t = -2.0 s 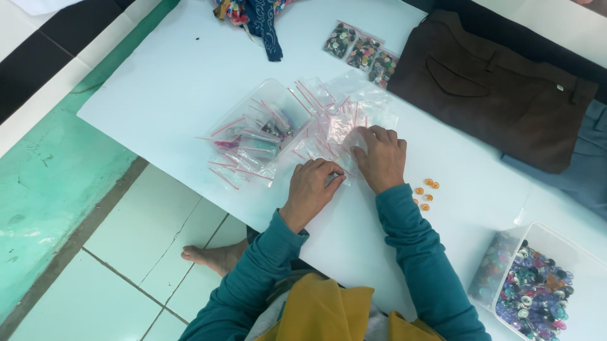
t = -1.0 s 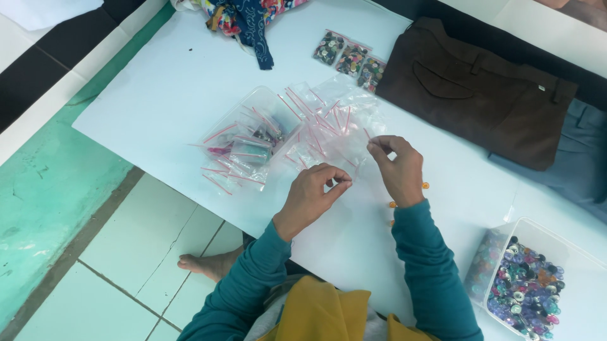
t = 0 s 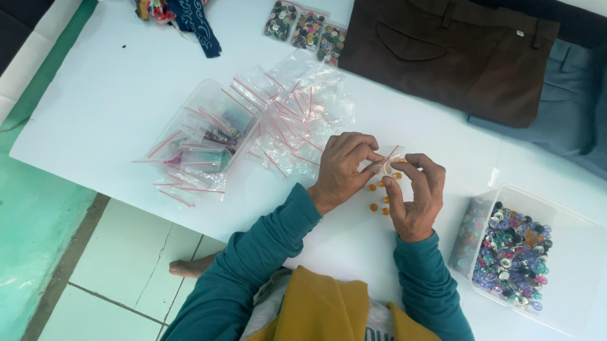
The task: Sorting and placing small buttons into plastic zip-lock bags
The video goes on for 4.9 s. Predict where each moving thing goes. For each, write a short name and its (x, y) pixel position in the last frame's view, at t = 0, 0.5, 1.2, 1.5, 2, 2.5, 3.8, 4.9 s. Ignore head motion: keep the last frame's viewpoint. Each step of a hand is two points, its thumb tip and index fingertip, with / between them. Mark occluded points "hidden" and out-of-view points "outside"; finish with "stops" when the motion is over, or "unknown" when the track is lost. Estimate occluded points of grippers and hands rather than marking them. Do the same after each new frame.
small clear zip-lock bag: (389, 162) (389, 161) (381, 166) (379, 162) (378, 159) stops
small orange button: (398, 160) (398, 160) (398, 160) (398, 160) (398, 160) (398, 160) (374, 158) hidden
left hand: (382, 161)/(378, 159) (392, 171)/(385, 154) (394, 188)/(400, 151) (391, 180)/(393, 144) (391, 177)/(392, 143) (392, 180)/(393, 145) (391, 177)/(394, 144) (391, 174)/(391, 139)
right hand: (387, 176)/(395, 164) (384, 172)/(388, 168) (388, 175)/(388, 177) (413, 168)/(409, 164) (404, 162)/(408, 153) (402, 163)/(404, 158) (400, 166)/(401, 157) (398, 174)/(402, 166)

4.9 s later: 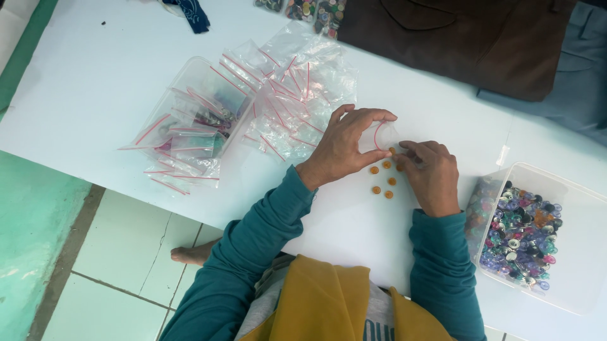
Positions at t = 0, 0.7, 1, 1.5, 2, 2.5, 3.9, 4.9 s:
small orange button: (392, 151) (394, 150) (398, 145) (403, 143) hidden hidden hidden hidden
small orange button: (399, 168) (399, 168) (399, 168) (399, 168) (399, 168) (399, 168) hidden (401, 149)
right hand: (400, 155)/(404, 146) (396, 152)/(400, 146) (401, 150)/(403, 142) (404, 147)/(407, 138) (401, 149)/(402, 140) (403, 147)/(406, 137) (390, 163)/(390, 155) (397, 150)/(399, 140)

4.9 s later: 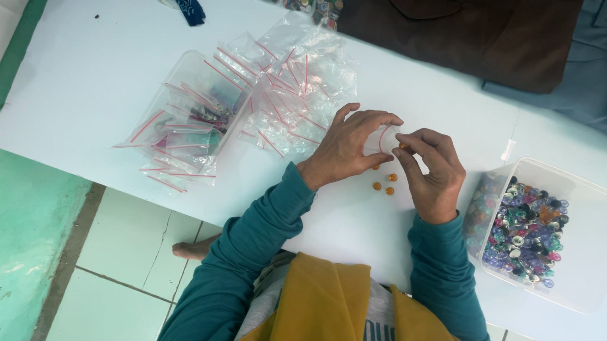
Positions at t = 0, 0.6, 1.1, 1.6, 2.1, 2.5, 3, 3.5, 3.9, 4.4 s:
small clear zip-lock bag: (381, 140) (379, 134) (382, 138) (385, 142) (384, 144) (384, 144) (375, 130) (376, 132) (381, 142) (385, 148)
small orange button: (393, 177) (393, 177) (404, 164) (416, 149) (391, 144) hidden hidden hidden hidden hidden
small orange button: (390, 190) (390, 190) (387, 184) (393, 170) (402, 150) (401, 149) hidden hidden hidden hidden
left hand: (395, 159)/(399, 120) (392, 153)/(394, 113) (394, 157)/(397, 118) (396, 161)/(401, 122) (396, 162)/(401, 123) (397, 162)/(402, 123) (389, 147)/(389, 107) (390, 150)/(391, 109) (395, 160)/(398, 121) (399, 166)/(404, 128)
right hand: (398, 146)/(401, 136) (390, 188)/(393, 172) (392, 184)/(391, 174) (413, 151)/(417, 143) (399, 151)/(405, 143) (397, 150)/(404, 139) (395, 156)/(401, 144) (351, 205)/(346, 200) (396, 163)/(399, 155) (400, 157)/(405, 150)

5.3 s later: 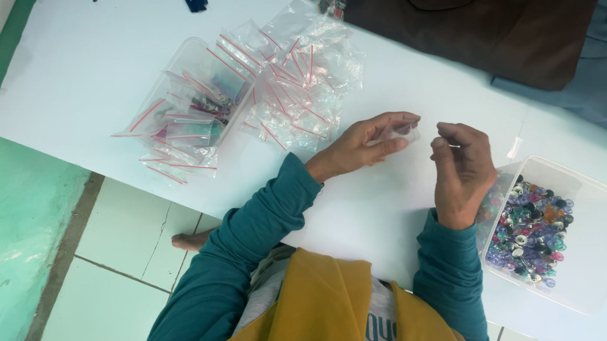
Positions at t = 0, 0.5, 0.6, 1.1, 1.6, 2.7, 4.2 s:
small clear zip-lock bag: (395, 138) (397, 133) (415, 120) (422, 120) (420, 122) (428, 125) (405, 126)
left hand: (405, 142)/(418, 121) (396, 116)/(417, 108) (405, 141)/(412, 112) (404, 141)/(410, 111) (395, 126)/(401, 103) (401, 135)/(403, 129) (404, 144)/(393, 144)
right hand: (441, 139)/(443, 128) (394, 142)/(393, 141) (409, 133)/(408, 132) (406, 137)/(409, 129) (399, 140)/(403, 130) (409, 136)/(406, 138) (412, 136)/(412, 136)

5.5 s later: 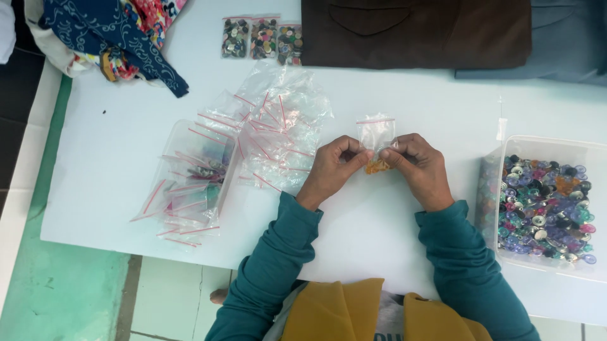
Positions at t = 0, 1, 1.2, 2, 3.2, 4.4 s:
left hand: (369, 154)/(364, 157) (369, 149)/(366, 129) (370, 148)/(366, 130) (377, 157)/(374, 161) (378, 154)/(373, 163) (384, 162)/(379, 166)
right hand: (383, 154)/(387, 156) (390, 147)/(391, 145) (391, 150)/(390, 149) (381, 158)/(383, 154) (389, 148)/(386, 156) (399, 142)/(399, 144)

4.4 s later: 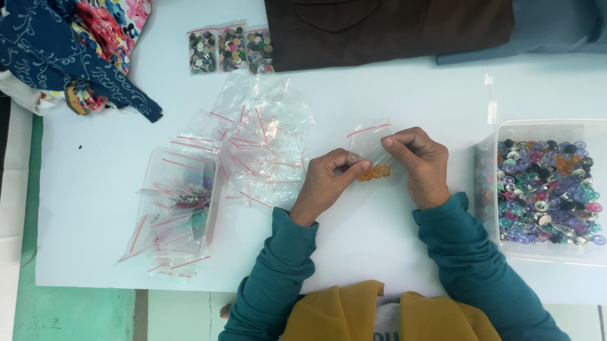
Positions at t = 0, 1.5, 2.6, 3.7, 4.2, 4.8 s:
left hand: (370, 164)/(366, 169) (353, 152)/(353, 150) (365, 161)/(361, 165) (363, 162)/(359, 160) (364, 163)/(359, 162) (353, 152)/(350, 149)
right hand: (385, 140)/(385, 141) (367, 154)/(370, 156) (372, 156)/(373, 152) (370, 156)/(372, 156) (372, 154)/(372, 154) (377, 151)/(377, 149)

